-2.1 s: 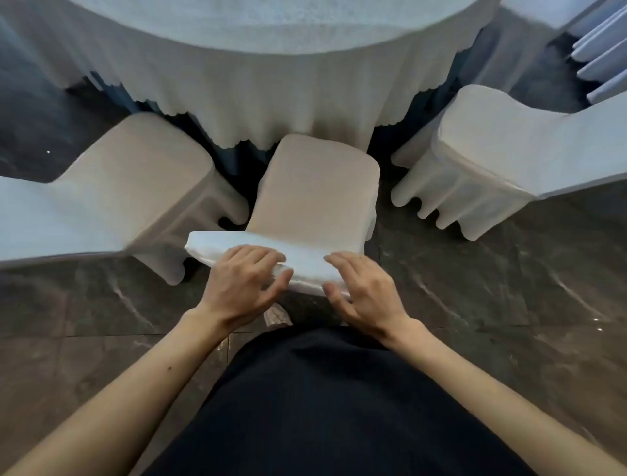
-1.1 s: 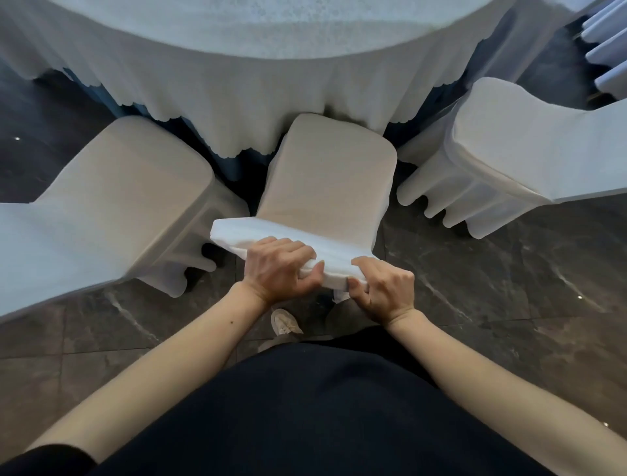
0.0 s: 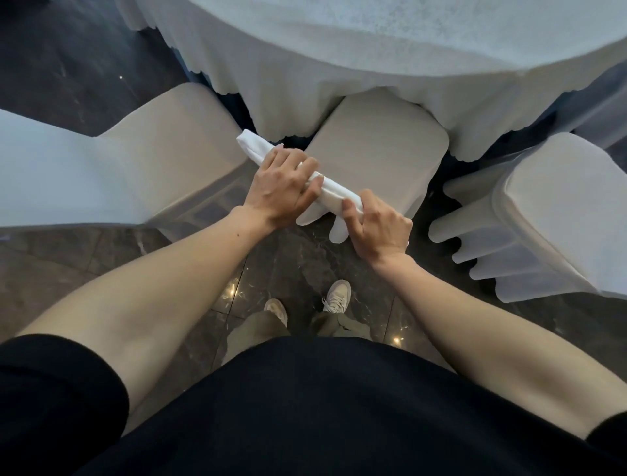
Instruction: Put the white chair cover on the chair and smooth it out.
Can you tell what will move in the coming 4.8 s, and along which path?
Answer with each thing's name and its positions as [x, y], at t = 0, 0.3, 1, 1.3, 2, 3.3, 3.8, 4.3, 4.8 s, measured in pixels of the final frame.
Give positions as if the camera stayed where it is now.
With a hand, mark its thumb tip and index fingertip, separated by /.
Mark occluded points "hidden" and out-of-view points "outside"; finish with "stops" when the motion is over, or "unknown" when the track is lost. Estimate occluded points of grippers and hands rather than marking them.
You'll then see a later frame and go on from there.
white covered banquet chair: [147, 167] [147, 167] [147, 167] [147, 167] [147, 167] [154, 152] [183, 119] [193, 102] [194, 105]
left hand: [315, 175]/[309, 170] [277, 193]/[280, 165] outside outside outside outside outside outside outside
right hand: [350, 198]/[361, 206] [310, 200]/[318, 181] outside outside outside outside outside outside/[25, 30] outside/[24, 30]

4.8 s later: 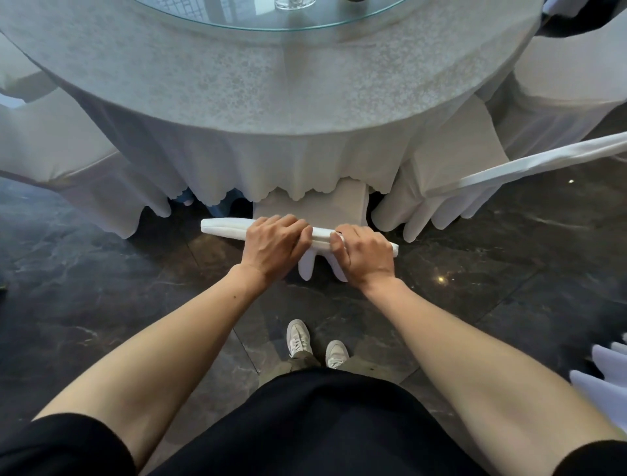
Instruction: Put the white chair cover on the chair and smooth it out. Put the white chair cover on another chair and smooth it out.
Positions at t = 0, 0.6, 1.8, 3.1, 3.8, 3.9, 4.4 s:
white covered banquet chair: [309, 224] [313, 237] [313, 237] hidden hidden hidden hidden
left hand: [305, 226]/[299, 233] [371, 233]/[363, 220] outside outside outside outside outside
right hand: [336, 229]/[343, 238] [394, 235]/[397, 218] outside outside outside outside outside

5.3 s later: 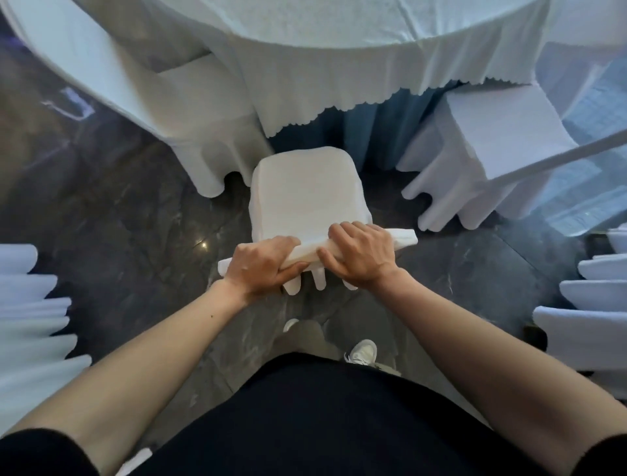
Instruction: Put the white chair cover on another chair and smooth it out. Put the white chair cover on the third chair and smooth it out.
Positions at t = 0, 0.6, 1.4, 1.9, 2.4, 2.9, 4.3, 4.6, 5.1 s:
white covered banquet chair: [309, 216] [322, 186] [332, 160] [327, 163] [328, 169] stops
left hand: [305, 254]/[294, 241] [341, 178]/[322, 176] [360, 123]/[343, 122] [356, 123]/[346, 120] [436, 108]/[434, 95] outside outside outside outside
right hand: [320, 241]/[341, 239] [364, 158]/[375, 170] [383, 98]/[392, 113] [380, 110]/[386, 116] [463, 107]/[470, 93] outside outside outside outside

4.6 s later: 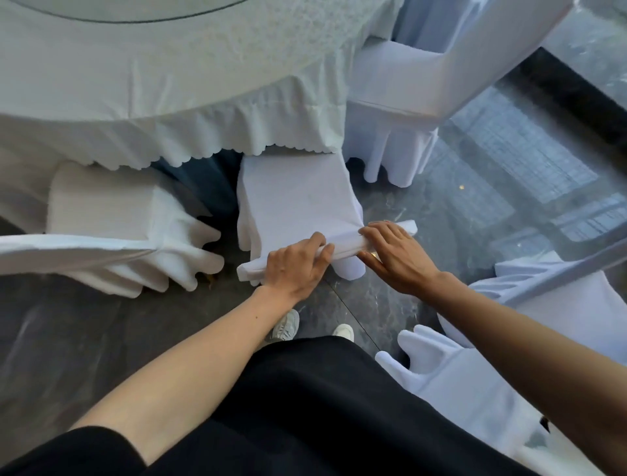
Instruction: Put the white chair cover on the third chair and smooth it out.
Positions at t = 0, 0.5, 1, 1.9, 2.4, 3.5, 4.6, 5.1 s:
white covered banquet chair: [304, 216] [306, 221] [284, 199] [265, 183] [276, 190] stops
left hand: [328, 241]/[317, 244] [321, 234]/[312, 246] [253, 176]/[250, 194] [198, 130]/[201, 150] [229, 128]/[227, 126] [571, 27]/[553, 29] outside outside
right hand: [359, 249]/[365, 231] [356, 244]/[365, 234] [291, 190]/[305, 187] [242, 144]/[256, 143] [257, 129]/[261, 125] [589, 29]/[588, 23] outside outside

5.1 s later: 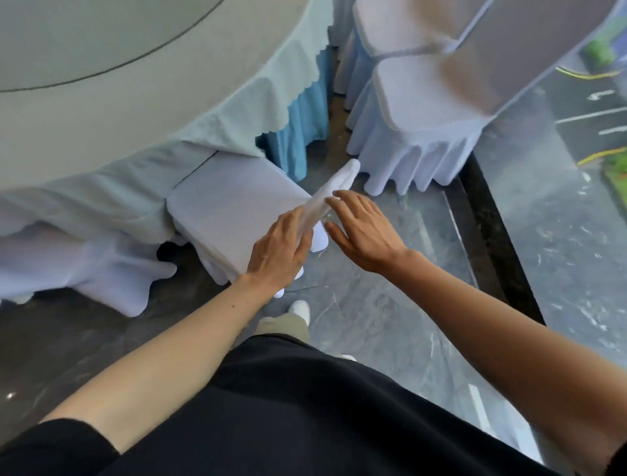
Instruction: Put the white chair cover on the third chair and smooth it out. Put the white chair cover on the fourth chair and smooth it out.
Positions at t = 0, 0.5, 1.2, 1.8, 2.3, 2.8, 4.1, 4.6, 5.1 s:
white covered banquet chair: [260, 211] [260, 211] [256, 218] [255, 214] [245, 195] [244, 195] [220, 202] stops
left hand: [307, 226]/[300, 208] [311, 213]/[297, 208] [314, 214]/[294, 214] [303, 193]/[284, 188] [280, 139]/[264, 139] [279, 135]/[263, 138] [231, 246]/[211, 243] [125, 326]/[102, 325] outside
right hand: [328, 217]/[331, 197] [318, 203]/[316, 192] [320, 198]/[321, 191] [298, 169]/[308, 167] [275, 110]/[285, 118] [276, 116]/[285, 118] [235, 217]/[224, 211] [125, 285]/[110, 278] outside

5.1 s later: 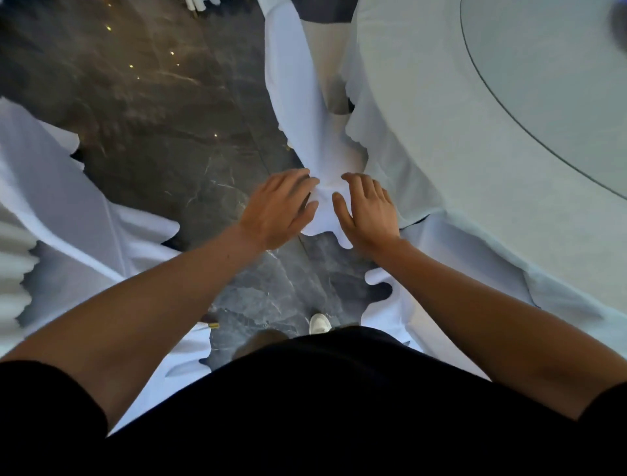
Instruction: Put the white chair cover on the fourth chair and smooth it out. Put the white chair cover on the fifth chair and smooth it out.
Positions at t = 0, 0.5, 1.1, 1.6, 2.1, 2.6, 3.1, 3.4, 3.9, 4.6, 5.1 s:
white covered banquet chair: [318, 147] [318, 147] [318, 147] [335, 150] [330, 144] [315, 161] [297, 161] [294, 155] [292, 133] [286, 86] [265, 64]
left hand: [310, 199]/[310, 181] [266, 94]/[272, 85] [256, 32]/[269, 28] [269, 24]/[286, 28] [269, 24]/[283, 25] [240, 80]/[257, 79] [220, 99]/[239, 110] [234, 94]/[234, 111] [251, 81]/[248, 97] [276, 50]/[270, 66] [267, 68]/[286, 80]
right hand: [338, 193]/[346, 180] [287, 100]/[302, 97] [265, 41]/[282, 44] [265, 32]/[283, 48] [271, 48]/[278, 56] [252, 107]/[262, 114] [239, 117]/[246, 136] [248, 118]/[249, 141] [268, 106]/[263, 127] [289, 74]/[283, 100] [277, 80]/[299, 92]

